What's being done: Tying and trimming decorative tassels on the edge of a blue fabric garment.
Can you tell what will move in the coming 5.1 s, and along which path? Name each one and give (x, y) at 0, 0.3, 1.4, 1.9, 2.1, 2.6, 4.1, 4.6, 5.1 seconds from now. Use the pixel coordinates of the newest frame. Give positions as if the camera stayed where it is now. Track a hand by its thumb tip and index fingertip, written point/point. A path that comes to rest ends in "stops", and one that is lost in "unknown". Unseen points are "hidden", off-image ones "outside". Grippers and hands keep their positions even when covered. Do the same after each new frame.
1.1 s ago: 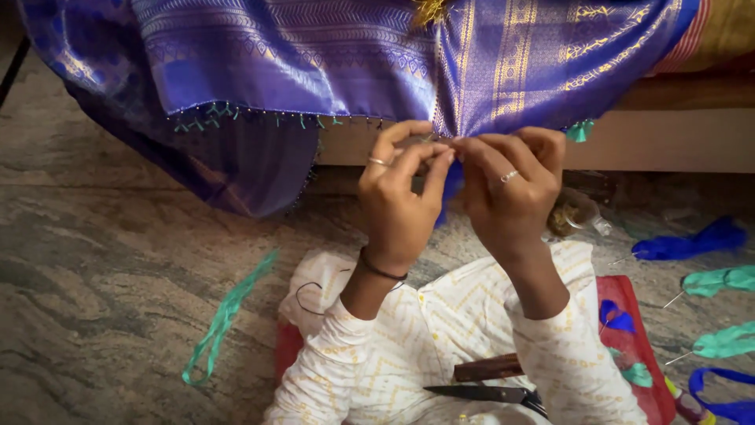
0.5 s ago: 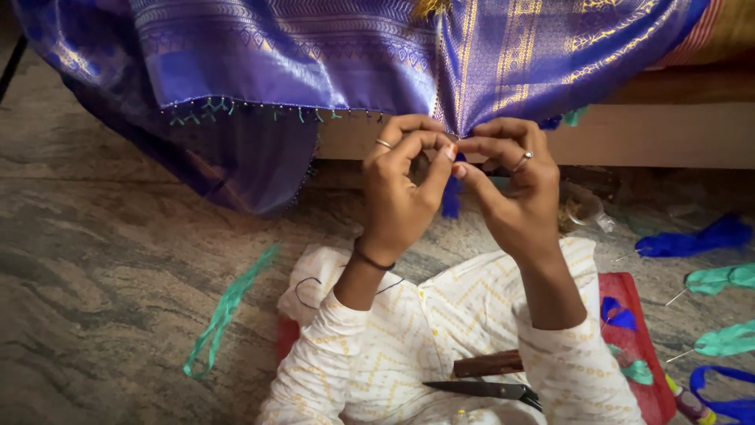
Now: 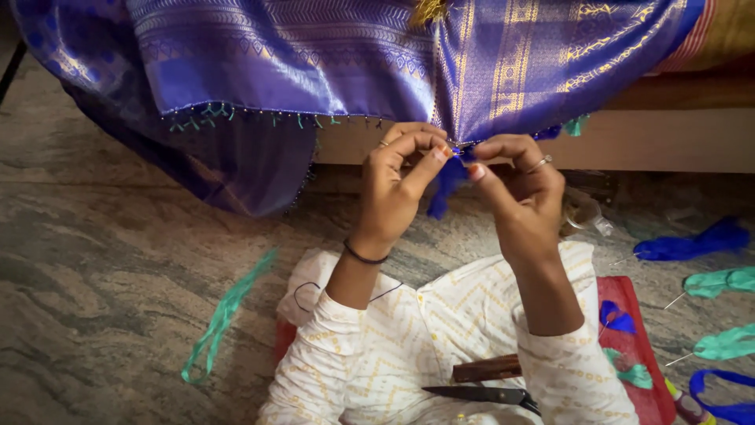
blue silk saree with gold patterns: (352, 65) (351, 60) (353, 56) (354, 56) (353, 56) (360, 55) (414, 95) stops
blue thread tassel: (448, 181) (447, 190) (471, 181) (454, 175) (460, 180) (460, 174) (481, 167) (462, 193) (474, 196)
large black-handled scissors: (498, 396) (498, 396) (498, 396) (498, 396) (498, 396) (498, 396) (521, 399) (540, 388) (562, 286)
brown comb: (487, 368) (487, 368) (487, 368) (487, 368) (487, 368) (487, 368) (487, 368) (525, 362) (517, 352)
left hand: (442, 149)/(447, 153) (446, 152)/(450, 155) (459, 160)/(456, 161) (426, 173)/(425, 152) (449, 162)/(440, 154) (442, 163)/(444, 170) (468, 149)/(457, 157) (446, 159)/(449, 157) (447, 169)/(451, 168)
right hand: (474, 168)/(480, 154) (459, 170)/(464, 156) (496, 140)/(500, 137) (494, 147)/(495, 145) (491, 149)/(492, 147) (496, 148)/(494, 143) (546, 404)/(543, 395) (590, 422)/(564, 391) (568, 331)/(568, 340)

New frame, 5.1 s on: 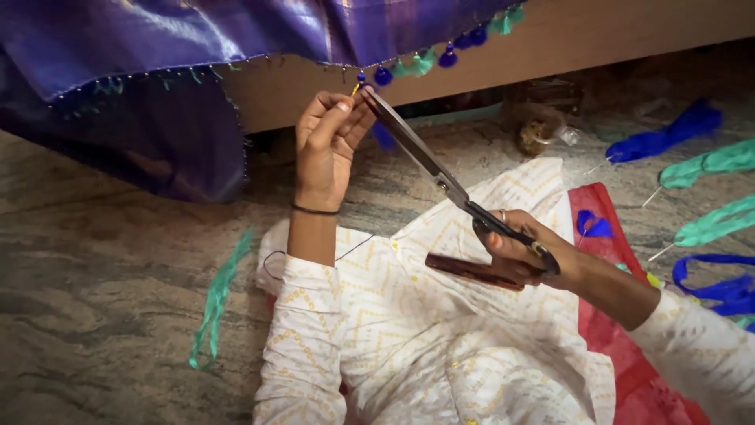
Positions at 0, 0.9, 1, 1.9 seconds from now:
blue silk saree with gold patterns: (248, 26) (244, 10) (254, 17) (237, 27)
blue thread tassel: (380, 128) (374, 100) (378, 117) (361, 141)
large black-handled scissors: (454, 191) (473, 165) (488, 151) (459, 114)
left hand: (345, 105)/(348, 103) (362, 76)/(373, 77) (370, 87)/(379, 87) (360, 110)/(373, 117)
right hand: (494, 241)/(505, 252) (494, 213)/(523, 218) (501, 207)/(534, 199) (499, 166)/(518, 132)

